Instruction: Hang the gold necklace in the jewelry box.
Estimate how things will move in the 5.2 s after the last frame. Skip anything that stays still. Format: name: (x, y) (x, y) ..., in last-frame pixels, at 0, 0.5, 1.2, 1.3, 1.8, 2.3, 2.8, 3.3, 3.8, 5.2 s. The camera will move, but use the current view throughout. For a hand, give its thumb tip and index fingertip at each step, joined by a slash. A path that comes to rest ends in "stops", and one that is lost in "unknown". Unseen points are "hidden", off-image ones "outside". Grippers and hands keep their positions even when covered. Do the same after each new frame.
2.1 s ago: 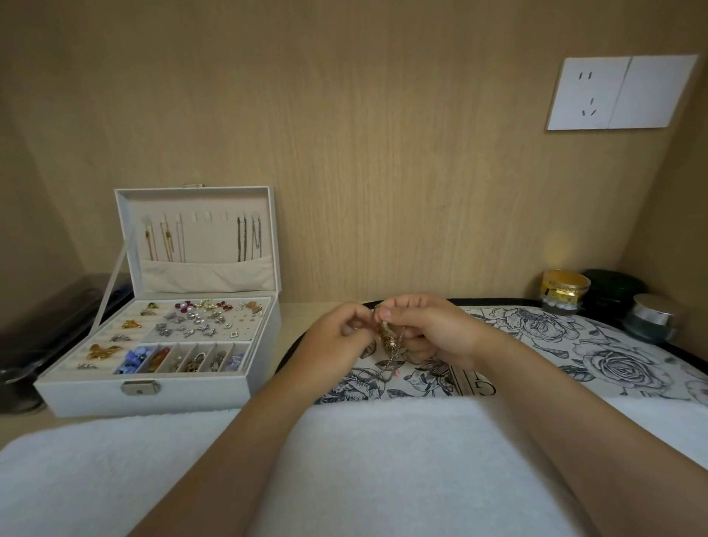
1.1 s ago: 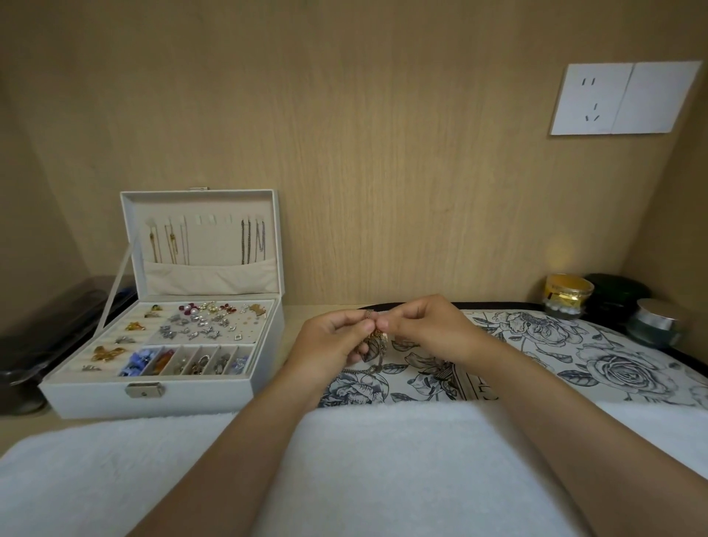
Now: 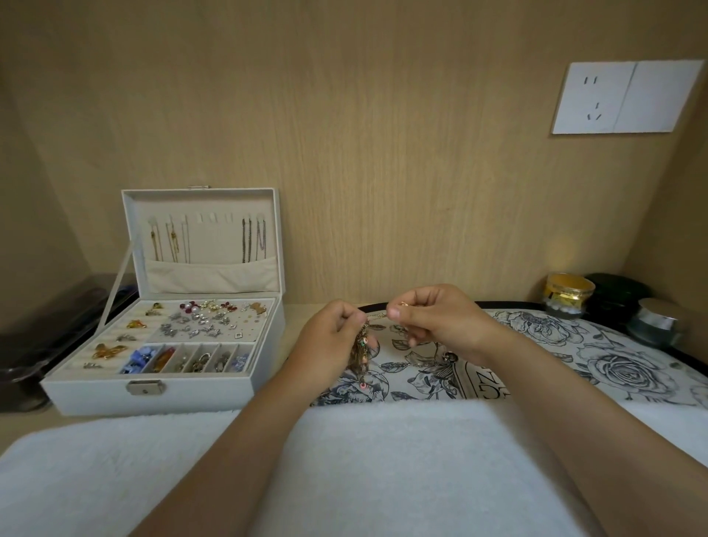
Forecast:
tangled bunch of necklaces: (362, 352) (365, 349) (373, 339) (374, 338) (367, 337) (357, 351) (358, 352) (362, 353) (360, 351) (374, 346)
left hand: (362, 310)/(367, 323) (373, 303)/(381, 338) (366, 316)/(360, 313) (367, 316)/(365, 314) (359, 316)/(357, 304) (361, 314)/(367, 292) (335, 325)/(349, 305) (354, 370)/(353, 370) (347, 375)/(340, 377) (369, 328)/(372, 340)
right hand: (385, 315)/(384, 316) (376, 307)/(372, 322) (393, 287)/(388, 298) (393, 289)/(391, 298) (371, 322)/(363, 316) (364, 360)/(359, 348) (378, 365)/(378, 361) (420, 358)/(418, 356) (389, 370)/(390, 361) (382, 322)/(382, 335)

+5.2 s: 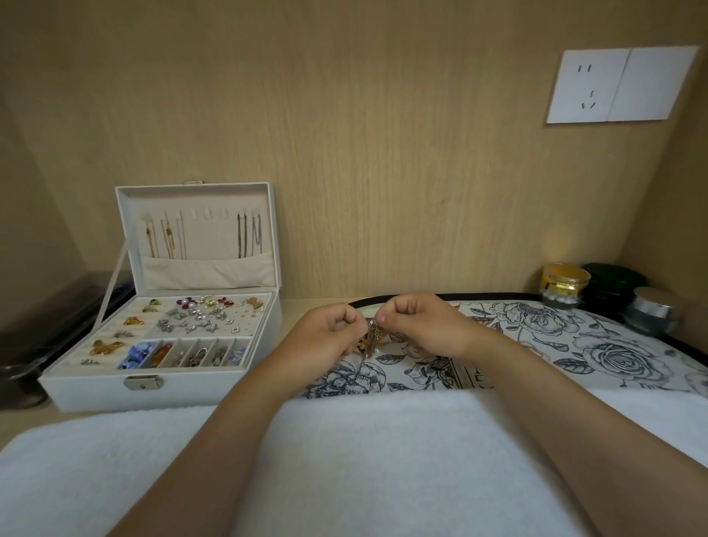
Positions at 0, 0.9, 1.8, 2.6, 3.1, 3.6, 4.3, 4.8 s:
left hand: (365, 320)/(368, 333) (355, 308)/(366, 336) (374, 326)/(379, 327) (364, 323)/(370, 332) (362, 315)/(368, 326) (353, 320)/(357, 339) (360, 324)/(364, 336) (348, 311)/(355, 321)
right hand: (378, 314)/(378, 327) (370, 327)/(369, 325) (380, 323)/(377, 327) (371, 317)/(371, 321) (371, 314)/(370, 321) (365, 319)/(366, 329) stops

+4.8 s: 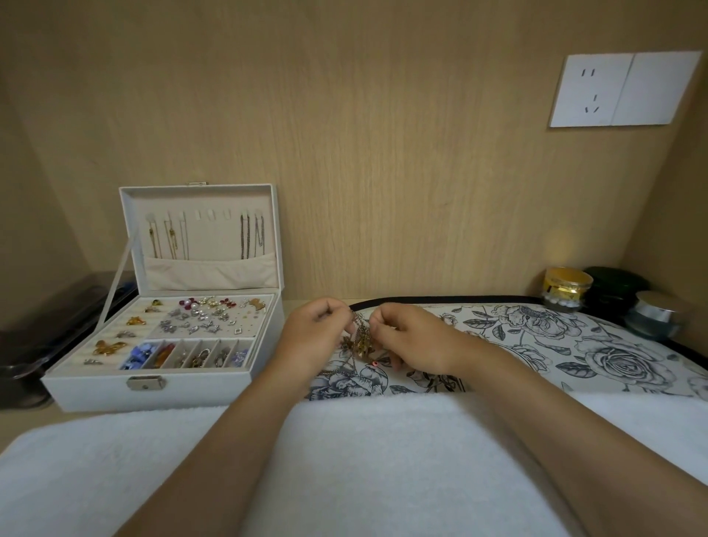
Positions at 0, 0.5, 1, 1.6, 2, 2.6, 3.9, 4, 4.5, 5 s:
tangled bunch of necklaces: (361, 343) (360, 341) (366, 349) (360, 351) (355, 358) (343, 352) (353, 351) (359, 348) (380, 351) (382, 344)
left hand: (350, 313)/(358, 323) (341, 311)/(349, 329) (362, 323)/(360, 344) (358, 320)/(360, 312) (342, 336)/(360, 348) (326, 367)/(340, 358) (300, 272)/(310, 279) (311, 278)/(321, 291) (325, 343)/(336, 321) (365, 321)/(371, 330)
right hand: (370, 323)/(376, 339) (368, 323)/(379, 344) (371, 331)/(374, 339) (383, 296)/(386, 311) (362, 338)/(348, 350) (345, 370)/(351, 376) (358, 367)/(354, 362) (375, 356)/(371, 358) (381, 356)/(370, 349) (378, 324)/(380, 332)

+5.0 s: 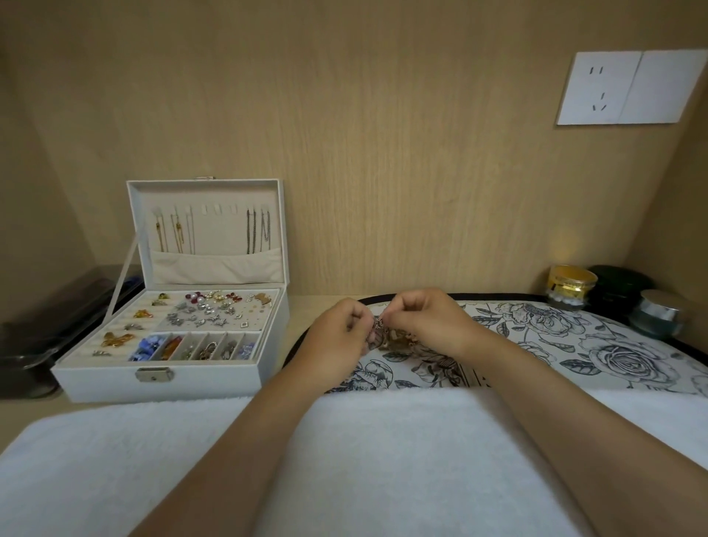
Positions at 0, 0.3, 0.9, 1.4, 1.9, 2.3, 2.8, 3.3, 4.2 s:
tangled bunch of necklaces: (387, 339) (393, 332) (386, 330) (378, 325) (381, 324) (387, 320) (383, 325) (371, 331) (382, 323)
left hand: (371, 316)/(377, 325) (369, 316)/(375, 326) (375, 316)/(366, 312) (361, 306)/(369, 318) (371, 315)/(367, 323) (365, 321)/(370, 314) (366, 312)/(377, 320) (355, 308)/(372, 317) (359, 304)/(373, 320)
right hand: (384, 319)/(385, 327) (385, 301)/(385, 310) (379, 296)/(377, 310) (375, 316)/(373, 316) (371, 308)/(383, 323) (377, 295)/(376, 317) (371, 295)/(372, 323) (369, 313)/(373, 332) (375, 298)/(386, 305)

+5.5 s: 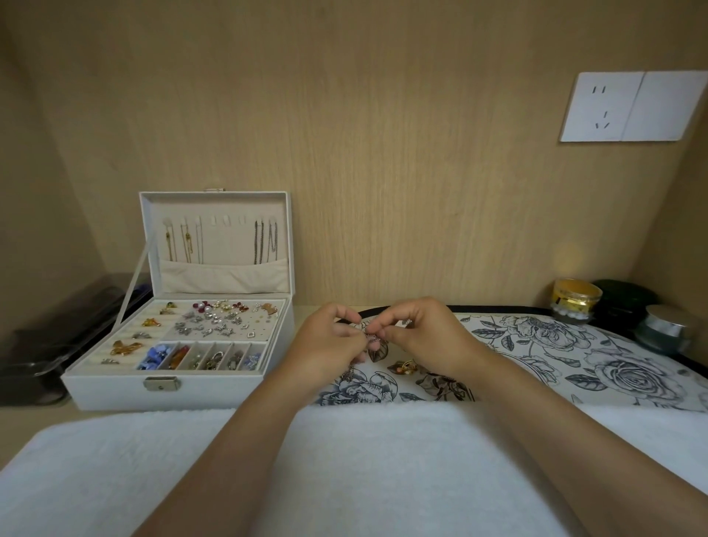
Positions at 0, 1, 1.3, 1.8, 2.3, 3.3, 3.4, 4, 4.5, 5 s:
tangled bunch of necklaces: (376, 340) (396, 340) (397, 336) (403, 351) (424, 343) (389, 339) (389, 341) (397, 334) (403, 312) (399, 339)
left hand: (360, 343)/(361, 323) (360, 341)/(378, 342) (378, 330)/(388, 336) (349, 302)/(346, 318) (357, 344)/(333, 348) (371, 326)/(373, 340) (368, 325)/(370, 337) (356, 310)/(366, 335) (373, 319)/(376, 340) (363, 318)/(372, 336)
right hand: (379, 328)/(367, 330) (388, 304)/(383, 324) (390, 303)/(389, 323) (388, 324)/(395, 349) (401, 330)/(401, 331) (391, 333)/(387, 333) (388, 334)/(390, 340) (396, 310)/(392, 325) (406, 286)/(402, 304) (381, 320)/(381, 310)

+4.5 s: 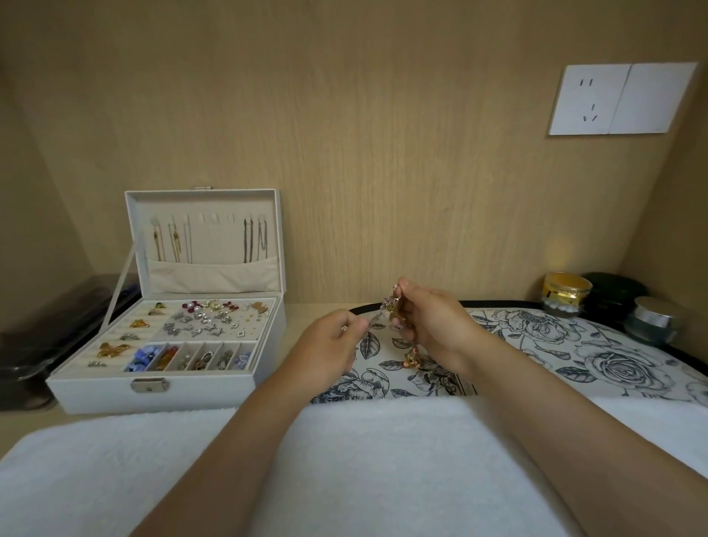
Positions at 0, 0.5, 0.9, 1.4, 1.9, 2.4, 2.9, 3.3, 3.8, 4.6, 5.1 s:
tangled bunch of necklaces: (393, 308) (389, 336) (389, 330) (371, 336) (378, 334) (396, 339) (406, 338) (411, 353) (419, 363) stops
thin gold necklace: hidden hidden hidden hidden hidden hidden (343, 327) (349, 350) (350, 345) (345, 348) (336, 268)
left hand: (364, 316)/(366, 337) (354, 315)/(362, 333) (361, 319)/(361, 324) (354, 314)/(357, 330) (342, 303)/(348, 325) (360, 321)/(371, 320) (338, 321)/(345, 331) (355, 326)/(367, 328) (364, 319)/(376, 310) (350, 308)/(356, 322) (348, 269)/(346, 286)
right hand: (397, 282)/(393, 300) (372, 316)/(372, 307) (390, 310)/(367, 311) (372, 321)/(371, 332) (370, 313)/(367, 318) (377, 305)/(378, 323) (397, 291)/(392, 322) (396, 335)/(405, 347) (367, 323)/(361, 317) (371, 312)/(379, 328) (352, 262)/(346, 276)

